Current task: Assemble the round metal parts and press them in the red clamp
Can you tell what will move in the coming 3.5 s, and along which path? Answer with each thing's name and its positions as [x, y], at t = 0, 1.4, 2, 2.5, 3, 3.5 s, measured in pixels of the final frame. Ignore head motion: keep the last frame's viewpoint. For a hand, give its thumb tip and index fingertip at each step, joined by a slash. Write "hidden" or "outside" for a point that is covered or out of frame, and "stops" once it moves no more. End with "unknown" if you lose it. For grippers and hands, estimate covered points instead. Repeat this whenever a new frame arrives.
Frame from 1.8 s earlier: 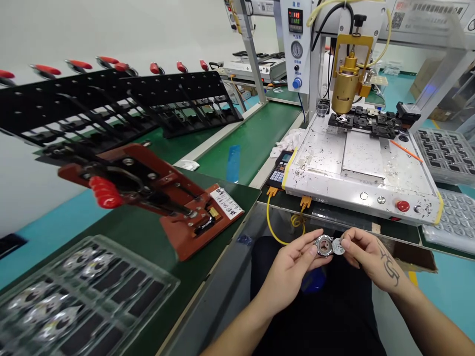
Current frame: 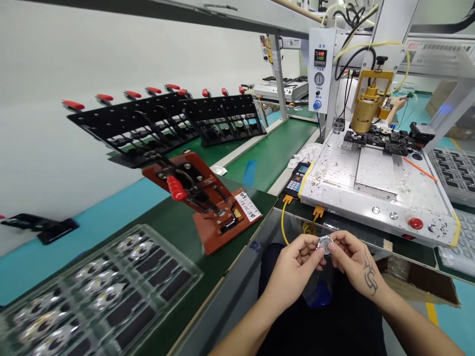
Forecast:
round metal housing: [325, 244] [272, 218] [243, 216] [229, 216] [209, 230] [209, 230]
round metal assembly: hidden [205, 233] [205, 233] [179, 246] outside outside
red toggle clamp lever: [176, 188] [149, 155] [146, 133] [146, 133] [146, 133] [115, 144]
left hand: [327, 249]/[325, 247] [150, 123]/[149, 164] [209, 228]/[211, 235] [206, 241]/[207, 235] [80, 322]/[93, 294] [93, 323]/[102, 291]
right hand: [328, 243]/[325, 243] [279, 223]/[277, 209] [253, 219]/[248, 212] [235, 221]/[232, 215] [224, 219]/[227, 213] outside/[44, 131]

